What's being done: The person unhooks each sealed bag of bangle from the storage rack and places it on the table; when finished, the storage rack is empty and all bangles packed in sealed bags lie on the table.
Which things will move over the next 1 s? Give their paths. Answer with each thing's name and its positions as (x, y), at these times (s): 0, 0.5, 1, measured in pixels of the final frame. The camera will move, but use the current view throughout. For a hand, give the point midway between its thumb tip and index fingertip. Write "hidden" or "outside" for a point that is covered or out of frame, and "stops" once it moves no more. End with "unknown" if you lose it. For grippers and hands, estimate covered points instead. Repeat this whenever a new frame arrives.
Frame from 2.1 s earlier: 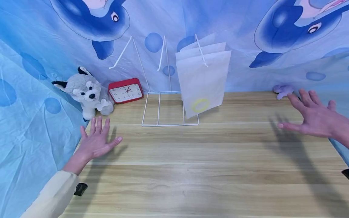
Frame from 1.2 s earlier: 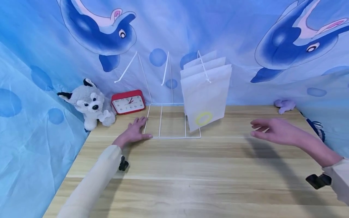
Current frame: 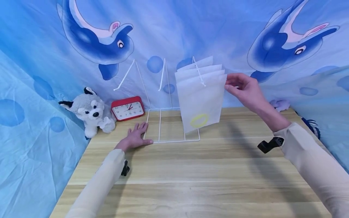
sealed bag with yellow bangle: (202, 103) (203, 106) (215, 114)
right hand: (223, 82) (219, 82) (232, 85)

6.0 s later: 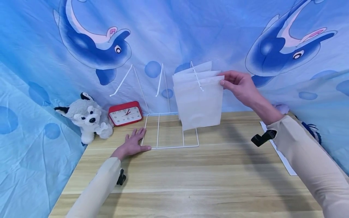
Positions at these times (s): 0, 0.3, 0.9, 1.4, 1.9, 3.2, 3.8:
plain white sealed bangle bag: (200, 103) (200, 103) (205, 114) (220, 126) (250, 132) stops
right hand: (217, 78) (216, 79) (224, 85) (238, 94) (275, 108) (256, 104) (255, 107)

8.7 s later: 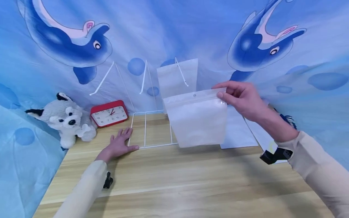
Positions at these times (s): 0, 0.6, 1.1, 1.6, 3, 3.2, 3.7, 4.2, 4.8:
sealed bag with pale gray bangle: (197, 119) (208, 156) (207, 163) (204, 161) (207, 172) (207, 173) (207, 175) stops
right hand: (215, 92) (228, 132) (221, 132) (212, 127) (208, 138) (207, 140) (207, 142) (206, 143) (208, 116)

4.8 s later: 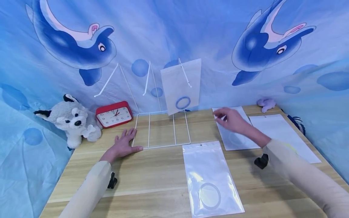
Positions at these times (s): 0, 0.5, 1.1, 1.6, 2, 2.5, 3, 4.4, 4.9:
sealed bag with blue bangle: (181, 87) (181, 87) (181, 88) (183, 88) (184, 91) (187, 99) (188, 107) (193, 124) (177, 147)
right hand: (213, 117) (204, 71) (195, 62) (192, 65) (193, 67) (196, 74) (201, 82) (205, 99) (190, 126)

